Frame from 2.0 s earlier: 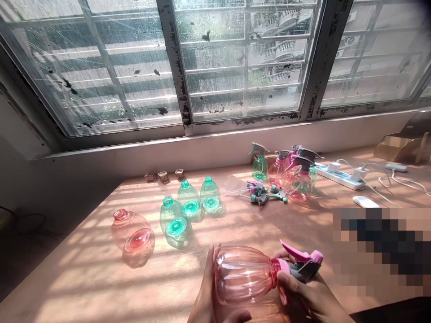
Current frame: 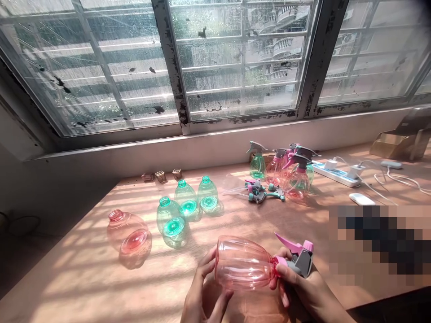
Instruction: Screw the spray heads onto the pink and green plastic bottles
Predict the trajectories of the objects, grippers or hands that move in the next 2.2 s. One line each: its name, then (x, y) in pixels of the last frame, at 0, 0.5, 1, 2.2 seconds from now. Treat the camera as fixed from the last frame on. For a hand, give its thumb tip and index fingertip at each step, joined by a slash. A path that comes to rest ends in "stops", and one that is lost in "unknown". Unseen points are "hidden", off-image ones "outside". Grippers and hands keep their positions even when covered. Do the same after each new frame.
pink plastic bottle: (243, 263) (248, 265) (236, 266) (229, 289)
pink and grey spray head: (296, 257) (302, 256) (293, 281) (294, 306)
left hand: (225, 285)/(220, 261) (229, 294)/(222, 263) (212, 273)/(214, 252) (208, 280)/(208, 256)
right hand: (276, 262)/(277, 269) (281, 256)/(280, 285) (267, 281)/(267, 286) (268, 314)/(263, 284)

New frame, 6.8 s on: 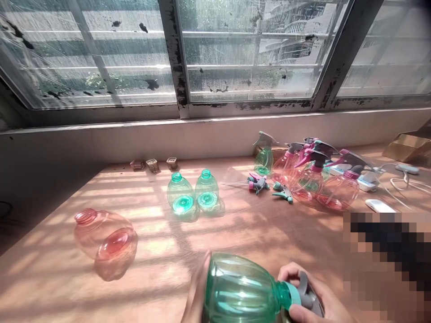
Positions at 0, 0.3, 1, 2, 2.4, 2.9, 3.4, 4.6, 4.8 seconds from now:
green plastic bottle: hidden (243, 291) (245, 288) (248, 293) (249, 285) (252, 283) (252, 282) (247, 287) (246, 282)
teal and grey spray head: hidden (306, 308) (306, 306) (309, 305) (310, 303) (312, 301) (311, 300) (311, 307) (310, 307)

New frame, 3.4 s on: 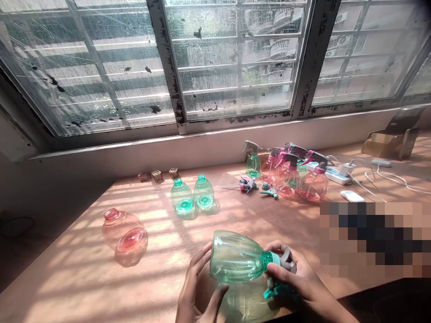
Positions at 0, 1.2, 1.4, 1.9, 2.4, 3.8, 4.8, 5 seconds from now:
green plastic bottle: (238, 257) (235, 260) (234, 257) (234, 259) (234, 259) (235, 261) (230, 263) (231, 262)
left hand: (221, 282)/(213, 255) (222, 281)/(210, 251) (216, 275)/(211, 249) (219, 279)/(210, 251) (216, 278)/(209, 250) (226, 285)/(211, 252) (217, 277)/(209, 259) (216, 278)/(209, 257)
right hand: (268, 265)/(267, 254) (267, 271)/(266, 261) (267, 270)/(265, 260) (266, 271)/(265, 262) (265, 273)/(264, 264) stops

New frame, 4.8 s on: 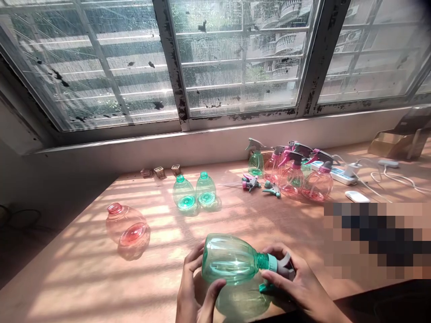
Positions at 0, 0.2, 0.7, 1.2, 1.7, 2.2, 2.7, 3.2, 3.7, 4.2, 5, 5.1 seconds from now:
green plastic bottle: (231, 259) (232, 258) (235, 260) (235, 259) (236, 261) (235, 260) (238, 257) (234, 258) (237, 253) (239, 255) (236, 261) (236, 261)
left hand: (217, 273)/(210, 255) (217, 274)/(210, 252) (222, 277)/(213, 250) (222, 277)/(214, 253) (224, 281)/(214, 254) (221, 282)/(212, 250) (224, 282)/(213, 252) (217, 275)/(212, 257) (216, 275)/(213, 248) (221, 276)/(213, 251) (221, 281)/(214, 258) (218, 277)/(215, 257)
right hand: (264, 271)/(264, 259) (265, 271)/(264, 259) (268, 270)/(267, 259) (267, 272)/(265, 261) (266, 272)/(266, 261) (266, 274)/(266, 261) (268, 268)/(267, 257) (265, 271)/(264, 259) (269, 263)/(268, 254) (270, 263)/(268, 253) (268, 272)/(266, 259) (268, 271)/(266, 259)

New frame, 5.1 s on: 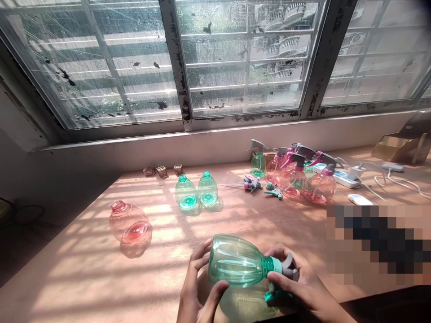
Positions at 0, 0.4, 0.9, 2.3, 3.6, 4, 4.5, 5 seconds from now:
left hand: (220, 277)/(216, 256) (227, 282)/(215, 252) (226, 283)/(216, 255) (224, 280)/(215, 254) (226, 283)/(215, 251) (224, 281)/(215, 252) (222, 276)/(216, 253) (218, 275)/(213, 252)

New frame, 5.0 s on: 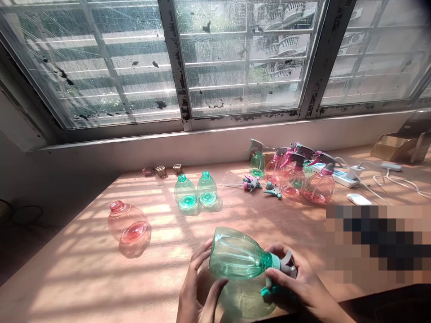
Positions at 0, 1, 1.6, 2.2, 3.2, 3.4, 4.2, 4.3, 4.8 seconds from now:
left hand: (218, 274)/(213, 252) (222, 276)/(212, 256) (223, 278)/(214, 257) (223, 278)/(215, 258) (223, 278)/(216, 254) (225, 281)/(215, 253) (224, 283)/(214, 261) (222, 279)/(215, 257) (225, 283)/(215, 256)

